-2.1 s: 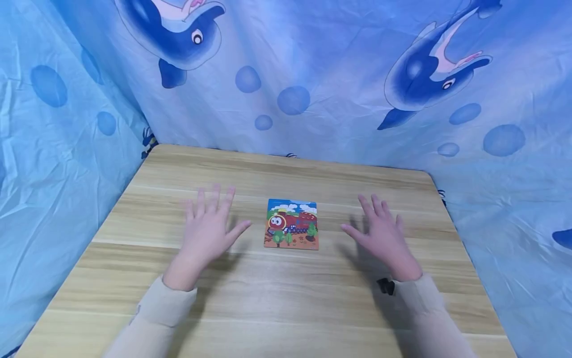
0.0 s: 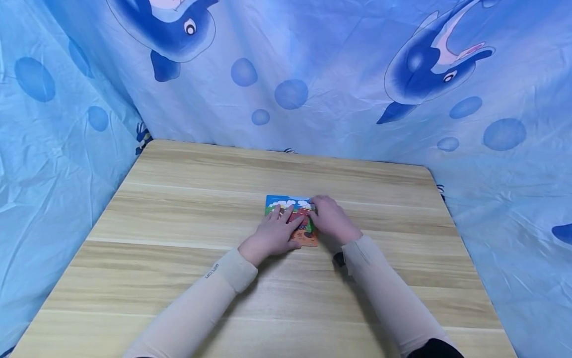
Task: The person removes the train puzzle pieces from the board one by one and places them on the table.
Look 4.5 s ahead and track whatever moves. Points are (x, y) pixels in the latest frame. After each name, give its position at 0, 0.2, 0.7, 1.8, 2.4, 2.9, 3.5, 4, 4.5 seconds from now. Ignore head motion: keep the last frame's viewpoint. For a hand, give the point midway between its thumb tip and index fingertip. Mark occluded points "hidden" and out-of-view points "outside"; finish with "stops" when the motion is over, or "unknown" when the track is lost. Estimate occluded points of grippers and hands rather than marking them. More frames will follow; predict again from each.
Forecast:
puzzle piece with white cloud and red patch: (306, 206) (306, 206) (306, 206) (313, 205) (343, 204) (363, 206) (370, 210) stops
right hand: (304, 208) (306, 205) (304, 204) (312, 201) (344, 200) (364, 203) (373, 208) (371, 209) (369, 212)

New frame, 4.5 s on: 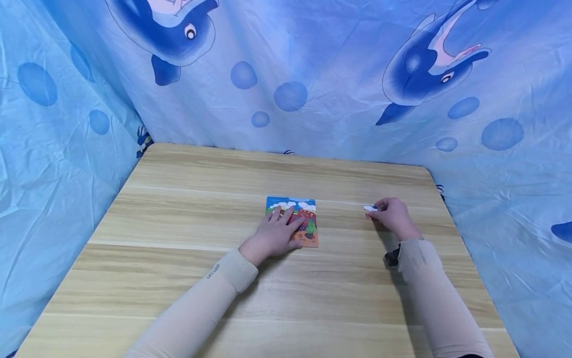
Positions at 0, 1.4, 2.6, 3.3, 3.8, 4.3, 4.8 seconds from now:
right hand: (370, 212) (361, 199) (328, 198) (311, 205) (297, 211) (292, 211) (292, 210)

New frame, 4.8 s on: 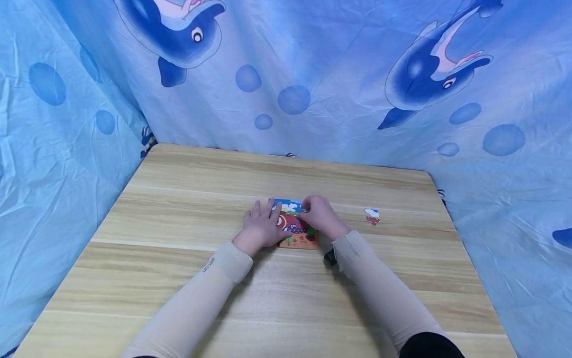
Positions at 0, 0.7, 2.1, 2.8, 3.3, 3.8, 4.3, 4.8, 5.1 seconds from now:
puzzle piece with blue sky, cloud and green edge: (293, 208) (294, 207) (293, 208) (314, 203) (344, 206) (352, 211) stops
right hand: (293, 212) (294, 210) (292, 212) (316, 203) (346, 204) (353, 209) (349, 213) (345, 215) (344, 214)

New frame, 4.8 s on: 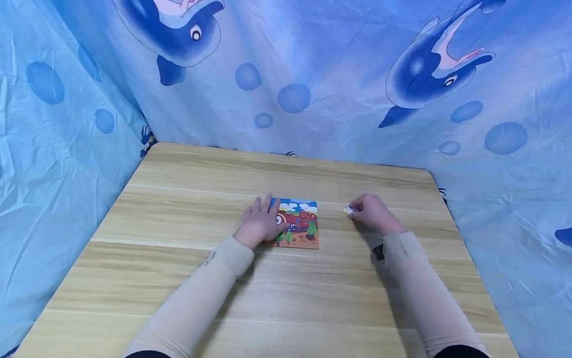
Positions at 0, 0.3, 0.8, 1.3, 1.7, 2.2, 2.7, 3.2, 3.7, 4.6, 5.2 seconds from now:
right hand: (345, 214) (344, 213) (341, 210) (328, 203) (315, 202) (300, 204) (287, 205) (281, 211) (278, 215) (277, 209) (283, 201)

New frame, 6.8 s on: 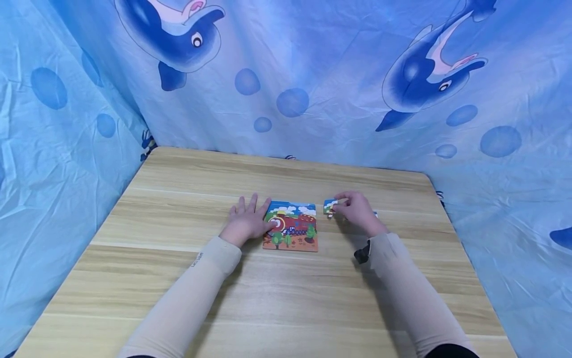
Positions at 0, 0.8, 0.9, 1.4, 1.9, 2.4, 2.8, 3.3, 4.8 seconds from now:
right hand: (329, 204) (325, 209) (325, 209) (324, 211) (324, 210) (326, 205) (322, 207) (314, 209) (303, 226)

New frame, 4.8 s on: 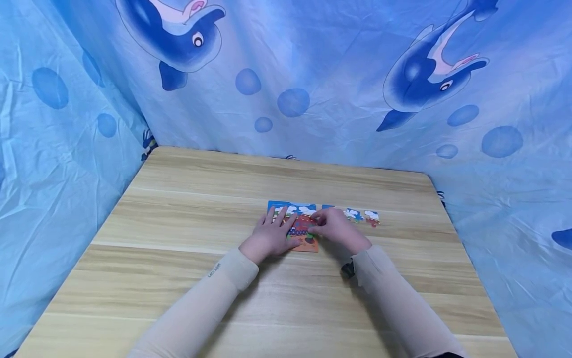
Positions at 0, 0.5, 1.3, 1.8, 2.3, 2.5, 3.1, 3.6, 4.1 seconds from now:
puzzle piece with red train and cactus tip: (306, 226) (306, 226) (305, 225) (305, 224) (305, 223) (305, 223) (308, 222) (324, 221) (338, 223)
right hand: (304, 226) (304, 227) (304, 224) (304, 224) (304, 225) (305, 225) (305, 222) (319, 219) (335, 222)

